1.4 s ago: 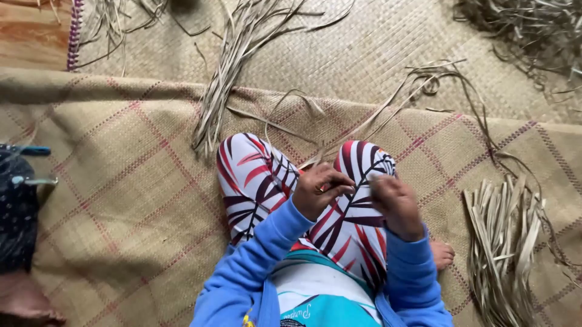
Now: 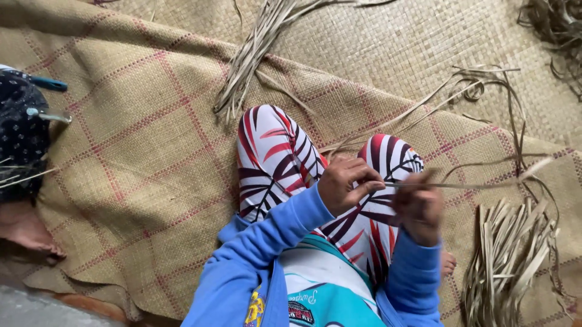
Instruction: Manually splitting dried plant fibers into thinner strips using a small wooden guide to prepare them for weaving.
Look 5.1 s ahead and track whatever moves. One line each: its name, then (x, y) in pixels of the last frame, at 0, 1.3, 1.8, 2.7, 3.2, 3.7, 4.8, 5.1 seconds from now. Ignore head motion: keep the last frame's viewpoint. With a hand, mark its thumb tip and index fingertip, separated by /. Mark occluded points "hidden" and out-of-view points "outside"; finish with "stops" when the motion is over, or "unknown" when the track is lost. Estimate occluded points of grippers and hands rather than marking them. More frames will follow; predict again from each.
small flat wooden guide: (424, 179) (508, 217) (398, 173) (393, 183) (390, 204) hidden (414, 211) (414, 211)
long dried fiber strip: (436, 185) (430, 198) (359, 153) (391, 186) (382, 200) hidden (343, 182) (345, 187)
left hand: (382, 187)/(380, 185) (370, 181)/(367, 176) (382, 162)/(377, 164) (395, 189)/(393, 189) (378, 190)/(380, 192) (332, 153)/(334, 153) (363, 196)/(366, 194) (357, 204)/(356, 202)
right hand: (417, 193)/(410, 187) (528, 222)/(481, 230) (399, 178)/(386, 175) (398, 188)/(387, 203) (398, 210)/(387, 232) (522, 297)/(501, 305) (365, 198)/(370, 201) (371, 201)/(370, 200)

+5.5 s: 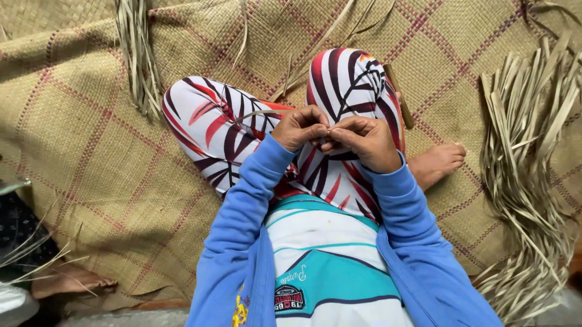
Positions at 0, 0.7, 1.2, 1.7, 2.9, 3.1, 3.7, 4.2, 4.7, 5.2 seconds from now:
right hand: (328, 134)/(327, 131) (333, 135)/(333, 134) (331, 136)/(331, 136) (330, 138)/(331, 137) (329, 139)/(329, 138) (329, 140)/(330, 138) stops

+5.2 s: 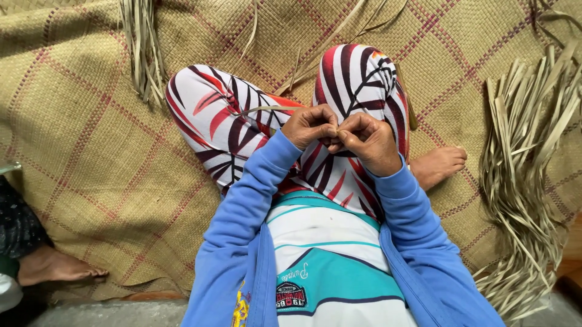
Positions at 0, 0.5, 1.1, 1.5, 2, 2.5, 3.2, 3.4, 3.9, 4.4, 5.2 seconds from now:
long dried fiber strip: (305, 111) (301, 104) (302, 103) (301, 102) (301, 102) (301, 100) (319, 120) (355, 121) (369, 114) (363, 105) (360, 105)
left hand: (335, 128)/(333, 127) (334, 126)/(331, 125) (336, 127)/(333, 127) (334, 127)/(332, 127) (334, 126)/(333, 126) (336, 127)/(335, 126) (344, 123)/(345, 122) (337, 128)/(337, 127) (326, 127)/(325, 128) (313, 120)/(312, 118) (338, 145)/(367, 133)
right hand: (341, 134)/(342, 134) (341, 131)/(339, 131) (342, 132)/(340, 131) (340, 133)/(339, 131) (340, 131)/(340, 130) (342, 129)/(341, 128) (370, 110)/(370, 112) (409, 92)/(407, 98) (442, 85)/(440, 90) (443, 86)/(444, 91) (412, 57)/(418, 56)

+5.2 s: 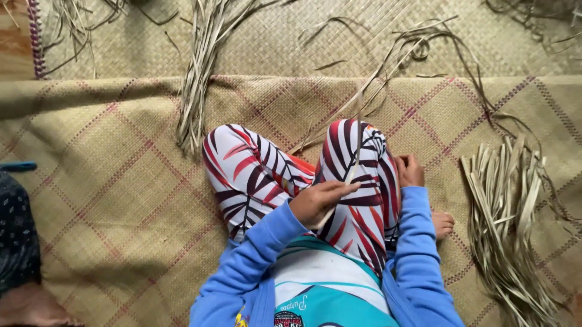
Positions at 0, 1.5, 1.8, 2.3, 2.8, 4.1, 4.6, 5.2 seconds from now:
small flat wooden guide: hidden (364, 177) (425, 157) (359, 174) (356, 181) (414, 167) (364, 170) (354, 218)
long dried fiber strip: (353, 168) (356, 187) (374, 170) (366, 175) (375, 169) (356, 161) (356, 176) (301, 184)
left hand: (337, 198)/(359, 188) (349, 191)/(351, 198) (335, 186)/(341, 174) (347, 193)/(351, 177) (336, 191)/(338, 194) (328, 173)/(309, 145) (326, 177)/(328, 173) (300, 132)/(299, 133)
right hand: (394, 158)/(399, 158) (366, 179)/(364, 199) (420, 157)/(402, 176) (352, 181)/(351, 197) (342, 187)/(337, 197) (397, 171)/(375, 188) (341, 173)/(328, 190) (324, 229)/(318, 241)

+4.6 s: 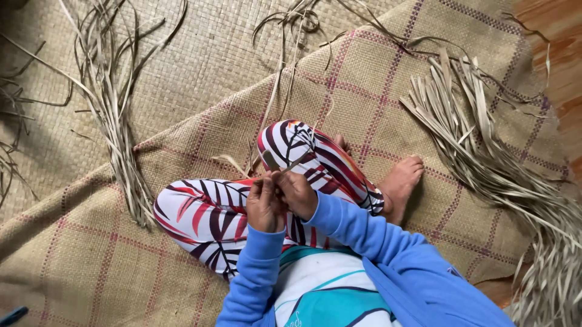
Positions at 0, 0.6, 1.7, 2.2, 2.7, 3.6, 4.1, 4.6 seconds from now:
small flat wooden guide: (273, 164) (270, 221) (275, 210) (283, 161) (284, 178) (288, 155) (290, 191) (360, 114)
long dried fiber strip: (296, 163) (252, 196) (269, 198) (300, 165) (309, 176) (292, 163) (276, 187) (264, 146)
left hand: (269, 179)/(270, 173) (235, 146)/(237, 148) (235, 148)/(240, 154) (274, 178)/(280, 178) (253, 164)/(254, 165) (275, 168)/(283, 162) (257, 162)/(262, 168) (233, 151)/(236, 158)
right hand: (278, 168)/(277, 189) (277, 231)/(283, 243) (276, 215)/(285, 236) (287, 165)/(287, 192) (288, 183)/(291, 210) (293, 158)/(292, 185) (294, 196)/(296, 217) (354, 122)/(351, 131)

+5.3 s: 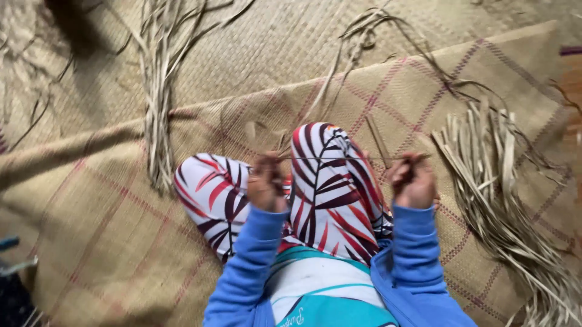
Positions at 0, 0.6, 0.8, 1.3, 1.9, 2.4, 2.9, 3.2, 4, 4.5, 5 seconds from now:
long dried fiber strip: (341, 158) (333, 183) (351, 169) (356, 193) (297, 164) (298, 176) (266, 182) (279, 187) (280, 207) (314, 193) (327, 201)
left hand: (271, 156)/(274, 157) (325, 179)/(323, 180) (291, 172)/(297, 173) (314, 211)/(316, 215) (168, 197)/(168, 192) (163, 202)/(172, 201) (106, 231)/(115, 241) (139, 221)/(144, 221) (142, 243)/(141, 242) (307, 181)/(312, 176) (333, 200)/(332, 200)
right hand: (424, 154)/(409, 156) (368, 176)/(345, 177) (416, 158)/(391, 159) (395, 154)/(382, 154) (393, 138)/(386, 134) (394, 141)/(386, 136) (396, 142)/(387, 135) (396, 144)/(387, 138) (398, 156)/(389, 153) (392, 172)/(382, 168) (396, 175)/(386, 171)

